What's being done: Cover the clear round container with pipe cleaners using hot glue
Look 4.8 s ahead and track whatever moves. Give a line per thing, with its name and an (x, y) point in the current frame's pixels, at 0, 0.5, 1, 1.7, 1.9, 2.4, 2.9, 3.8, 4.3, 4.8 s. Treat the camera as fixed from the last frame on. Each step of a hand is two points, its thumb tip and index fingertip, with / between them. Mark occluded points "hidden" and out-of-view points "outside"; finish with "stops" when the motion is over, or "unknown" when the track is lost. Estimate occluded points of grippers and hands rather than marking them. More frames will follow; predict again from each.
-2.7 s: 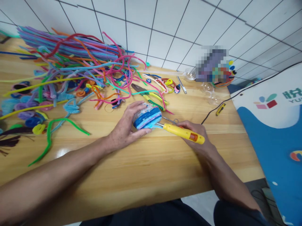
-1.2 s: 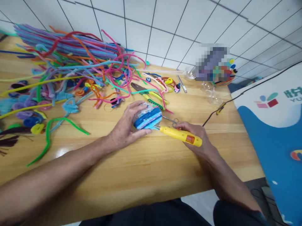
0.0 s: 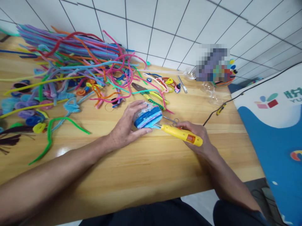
yellow hot glue gun: (182, 135) (183, 135) (181, 135) (183, 133) (183, 133) (184, 132) (184, 131) stops

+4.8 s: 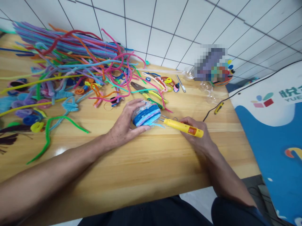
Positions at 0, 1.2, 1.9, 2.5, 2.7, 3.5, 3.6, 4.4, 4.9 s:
yellow hot glue gun: (184, 127) (177, 135) (182, 132) (184, 124) (184, 124) (185, 124) (184, 123) (179, 127) (181, 125)
right hand: (180, 128)/(177, 126) (173, 134)/(169, 130) (179, 131)/(175, 127) (178, 127)/(177, 126) (176, 127)/(176, 125) (175, 127)/(176, 125) (174, 127)/(175, 125) (169, 129)/(171, 128) (169, 129)/(172, 129)

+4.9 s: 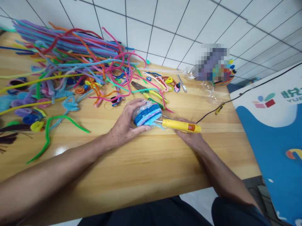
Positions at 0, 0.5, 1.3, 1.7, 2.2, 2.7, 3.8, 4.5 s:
yellow hot glue gun: (182, 126) (176, 129) (177, 130) (177, 131) (181, 129) stops

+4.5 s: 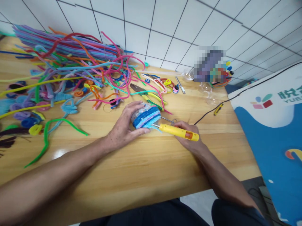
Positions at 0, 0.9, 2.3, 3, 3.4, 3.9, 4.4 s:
yellow hot glue gun: (179, 132) (179, 129) (181, 127) (178, 129) (201, 101) (194, 104) (190, 107)
left hand: (149, 132)/(145, 106) (149, 131)/(145, 105) (148, 130)/(145, 105) (148, 130)/(144, 105) (149, 130)/(144, 105) (148, 125)/(143, 104) (148, 124)/(142, 103)
right hand: (172, 132)/(171, 130) (172, 131)/(171, 129) (173, 129)/(172, 127) (169, 130)/(169, 128) (191, 108)/(192, 109) (193, 107)/(199, 107) (153, 124)/(155, 122)

